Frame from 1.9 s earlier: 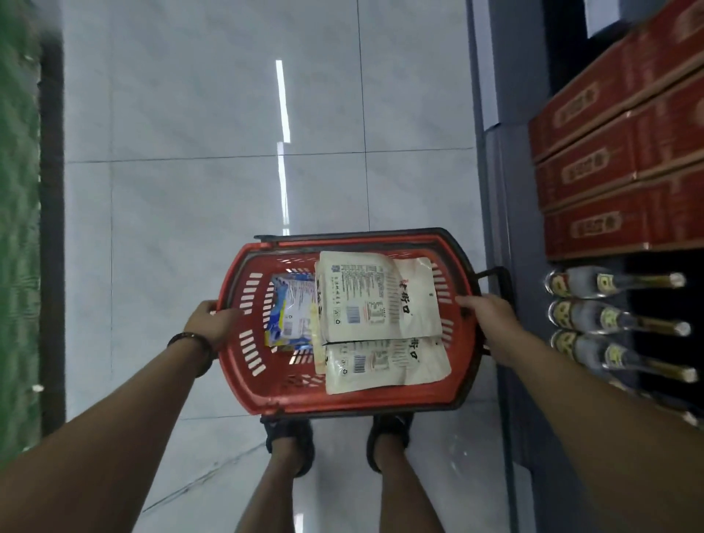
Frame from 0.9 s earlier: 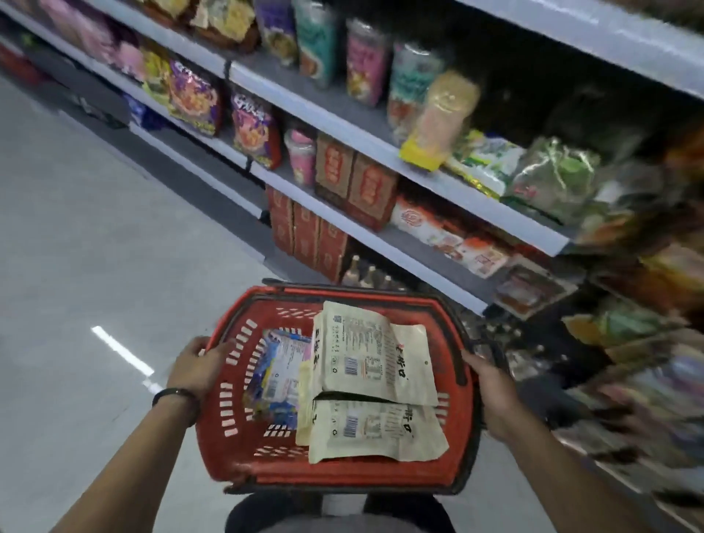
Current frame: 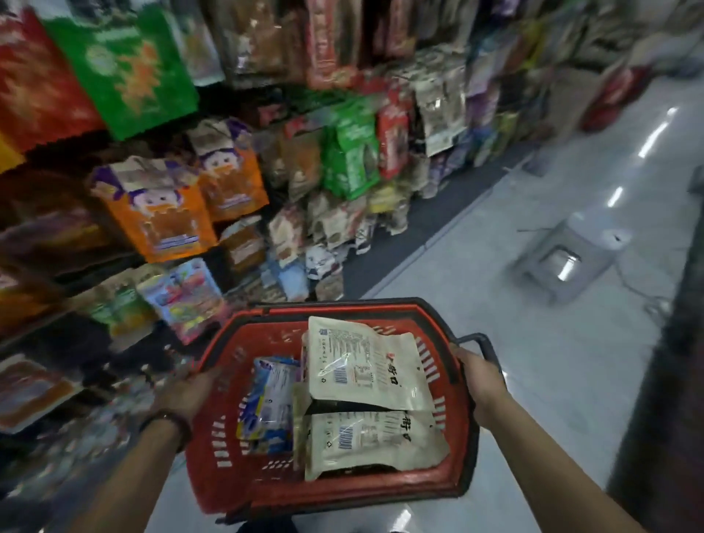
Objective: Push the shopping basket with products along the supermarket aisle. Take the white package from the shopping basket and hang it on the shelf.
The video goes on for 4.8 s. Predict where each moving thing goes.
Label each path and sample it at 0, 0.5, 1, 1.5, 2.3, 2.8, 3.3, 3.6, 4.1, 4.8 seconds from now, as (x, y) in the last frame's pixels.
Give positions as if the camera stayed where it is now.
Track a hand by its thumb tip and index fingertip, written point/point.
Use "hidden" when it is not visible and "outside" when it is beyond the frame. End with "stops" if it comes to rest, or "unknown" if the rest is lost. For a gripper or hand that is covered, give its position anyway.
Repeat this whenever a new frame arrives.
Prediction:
red shopping basket: (333, 409) (470, 274) (539, 213) (557, 150) (544, 113) (527, 120) (520, 144) (510, 168) (504, 189) (520, 172)
white sunflower seed package: (366, 367) (499, 260) (564, 207) (572, 145) (543, 113) (522, 119) (511, 148) (502, 170) (495, 190) (503, 182)
white sunflower seed package: (376, 442) (488, 315) (549, 247) (569, 176) (557, 132) (541, 134) (531, 156) (520, 179) (509, 201) (515, 193)
left hand: (218, 364)/(214, 378) (399, 235)/(397, 242) (476, 184)/(470, 192) (496, 145)/(495, 149) (498, 127)/(496, 130) (494, 133)/(487, 141) (493, 169)/(491, 173) (484, 194)/(482, 195) (479, 201)/(469, 213) (503, 186)/(495, 193)
right hand: (447, 349)/(443, 352) (577, 275)/(559, 290) (626, 218)/(608, 234) (618, 146)/(608, 159) (567, 108)/(566, 114) (537, 112)/(535, 124) (521, 139)/(521, 144) (516, 165)/(515, 161) (507, 183)/(507, 186) (511, 185)/(513, 189)

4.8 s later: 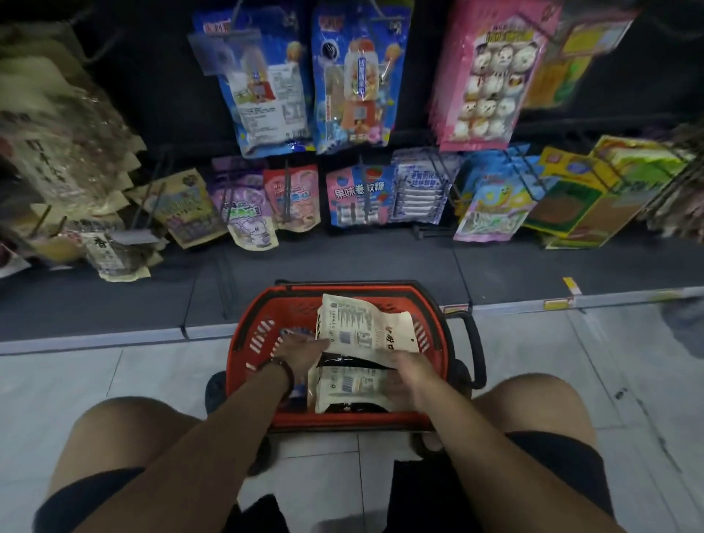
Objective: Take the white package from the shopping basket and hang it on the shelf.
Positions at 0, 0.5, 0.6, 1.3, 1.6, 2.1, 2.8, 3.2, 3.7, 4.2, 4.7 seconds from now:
white sunflower seed package: (366, 330) (371, 328) (369, 326) (363, 290) (319, 271) (177, 99) outside outside outside outside outside
left hand: (332, 341)/(317, 344) (345, 319)/(336, 330) (347, 322)/(337, 329) (318, 326)/(312, 312) (279, 231)/(274, 212) (204, 24)/(175, 49) outside outside outside outside outside
right hand: (378, 356)/(381, 365) (378, 362)/(377, 367) (378, 352)/(377, 365) (388, 279)/(380, 280) (366, 215)/(345, 237) (236, 10)/(267, 128) outside outside outside outside outside

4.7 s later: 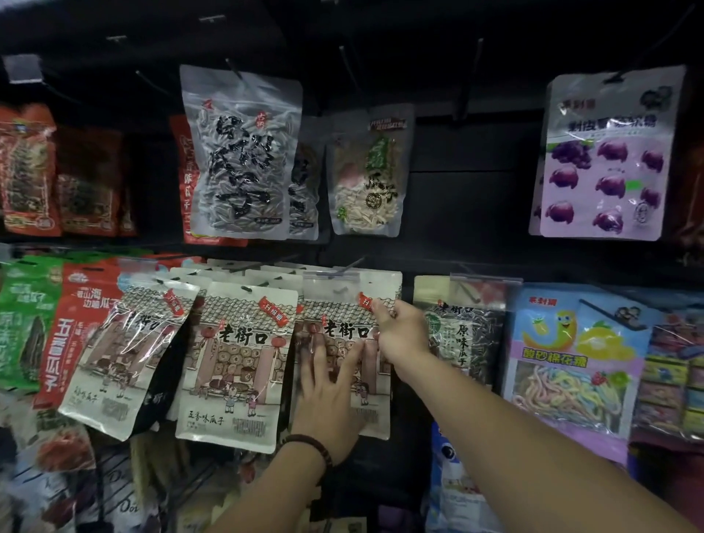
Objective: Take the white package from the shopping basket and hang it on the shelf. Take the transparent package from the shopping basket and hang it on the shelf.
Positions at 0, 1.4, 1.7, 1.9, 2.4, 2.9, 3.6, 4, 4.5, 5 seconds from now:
left hand: (366, 411)/(357, 335) outside outside outside outside outside outside outside outside outside
right hand: (376, 297)/(379, 319) outside outside outside outside outside outside outside outside outside

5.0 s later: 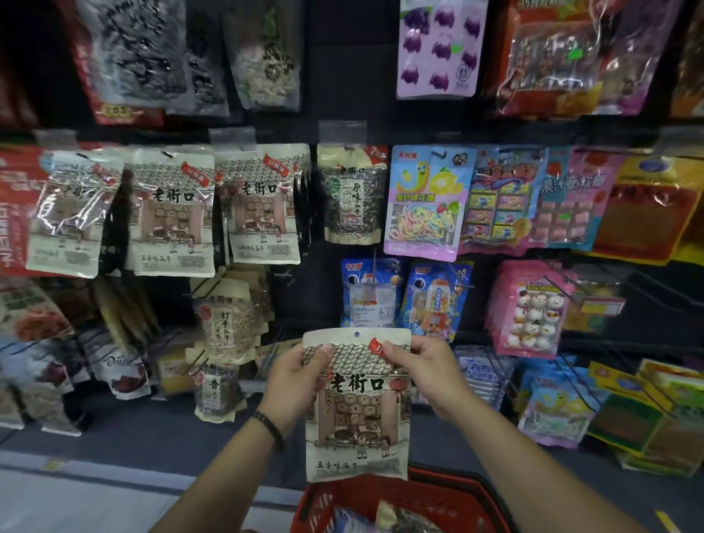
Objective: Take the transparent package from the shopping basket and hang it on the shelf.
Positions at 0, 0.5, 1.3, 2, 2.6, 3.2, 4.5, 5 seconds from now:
white sunflower seed package: (356, 403) (287, 305) (250, 224) (259, 218) (250, 218) stops
transparent sunflower seed package: outside outside outside outside outside outside (434, 529) (407, 513)
left hand: (328, 347)/(336, 350) (251, 235)/(246, 243) (284, 236)/(250, 188) (288, 239)/(264, 193) (364, 407)/(362, 391) (404, 527)/outside outside/(385, 527) outside/(405, 508)
right hand: (384, 346)/(382, 348) (304, 232)/(305, 247) (266, 155)/(276, 179) (270, 158)/(285, 177) (383, 386)/(388, 395) outside (445, 514)/(439, 518) (413, 521)/(407, 499)

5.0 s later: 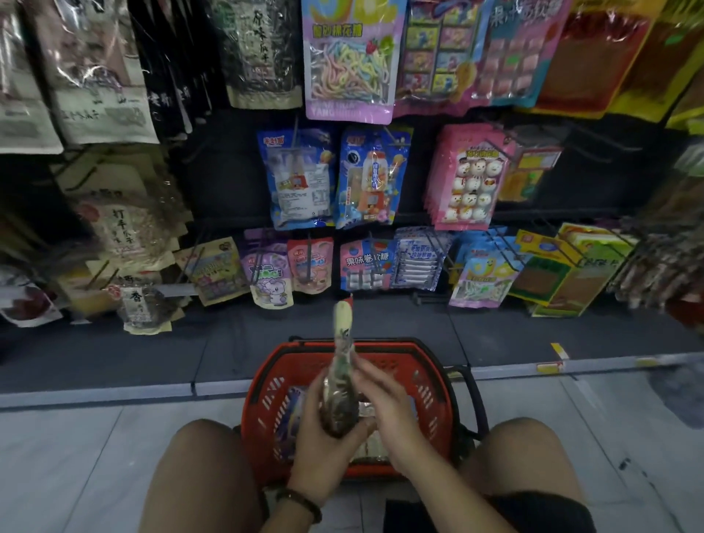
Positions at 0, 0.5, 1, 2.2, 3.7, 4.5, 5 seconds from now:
transparent sunflower seed package: (342, 374) (339, 346) (286, 261) (245, 61) (256, 55) stops
left hand: (375, 418)/(342, 371) (319, 335)/(307, 323) (254, 203)/(259, 209) (279, 120)/(227, 3) (273, 153)/(267, 122) (347, 427)/(333, 421) (352, 409)/(329, 406)
right hand: (349, 380)/(343, 363) (364, 295)/(363, 305) (310, 193)/(303, 206) outside/(272, 7) (312, 138)/(312, 137) (393, 404)/(400, 420) (386, 431)/(392, 429)

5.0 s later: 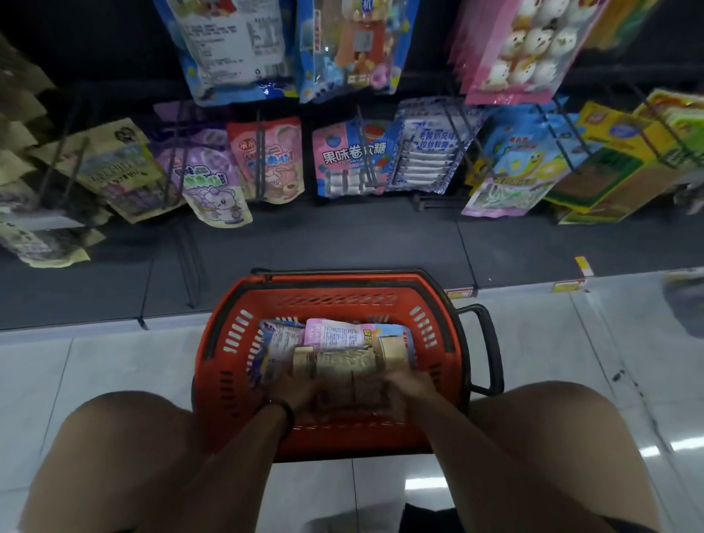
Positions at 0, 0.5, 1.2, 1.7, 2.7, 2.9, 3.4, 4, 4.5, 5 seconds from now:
transparent sunflower seed package: (350, 376) (337, 348) (335, 369) (342, 379) outside outside outside outside outside outside
left hand: (334, 373)/(307, 356) (302, 347)/(307, 347) (364, 456)/(332, 391) (335, 415)/(321, 417) unknown
right hand: (378, 387)/(384, 385) (380, 352)/(401, 325) (353, 409)/(348, 391) (358, 376)/(375, 331) unknown

